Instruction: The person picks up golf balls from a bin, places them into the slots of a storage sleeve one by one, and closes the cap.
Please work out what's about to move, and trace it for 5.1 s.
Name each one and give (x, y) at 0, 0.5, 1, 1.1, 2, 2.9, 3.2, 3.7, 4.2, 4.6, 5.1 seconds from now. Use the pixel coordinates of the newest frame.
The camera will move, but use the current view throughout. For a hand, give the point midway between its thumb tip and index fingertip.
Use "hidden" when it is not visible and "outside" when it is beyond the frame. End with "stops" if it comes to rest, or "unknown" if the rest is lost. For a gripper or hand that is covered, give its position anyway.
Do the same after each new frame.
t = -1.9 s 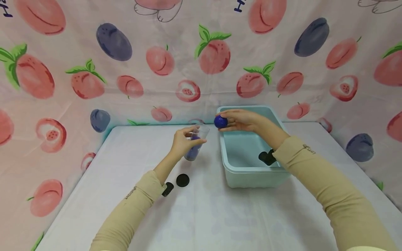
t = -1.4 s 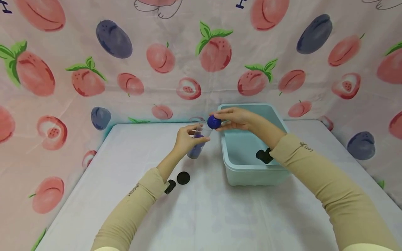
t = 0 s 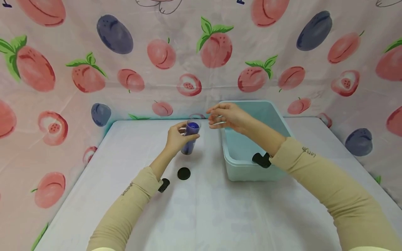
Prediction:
blue golf ball: (193, 128) (185, 129) (178, 132) (176, 132) (170, 138) stops
clear plastic storage sleeve: (190, 138) (184, 139) (177, 141) (176, 141) (173, 147) stops
round black cap: (183, 174) (183, 174) (183, 174) (183, 174) (183, 174) (184, 174) (183, 172) (184, 165) (186, 159) (186, 154) (184, 143)
left hand: (196, 129) (189, 130) (182, 132) (180, 133) (174, 139) stops
right hand: (209, 113) (203, 126) (194, 146) (193, 150) (182, 167) (183, 174) (182, 173) (183, 166) (184, 160) (186, 153) (182, 143)

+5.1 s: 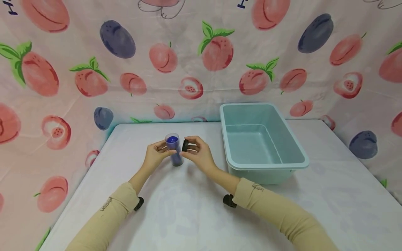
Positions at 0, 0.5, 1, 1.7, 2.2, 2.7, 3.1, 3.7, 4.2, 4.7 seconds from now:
round black cap: (185, 146) (181, 137) (173, 134) (170, 136) (170, 136) (169, 137) (169, 138) (169, 138) stops
right hand: (184, 146) (180, 137) (170, 133) (167, 135) (169, 140) (171, 142) (170, 142) (171, 143) (181, 138) (182, 143)

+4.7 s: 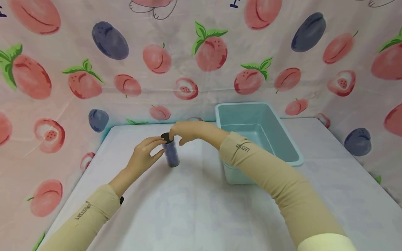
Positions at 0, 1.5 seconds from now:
right hand: (177, 144) (231, 139)

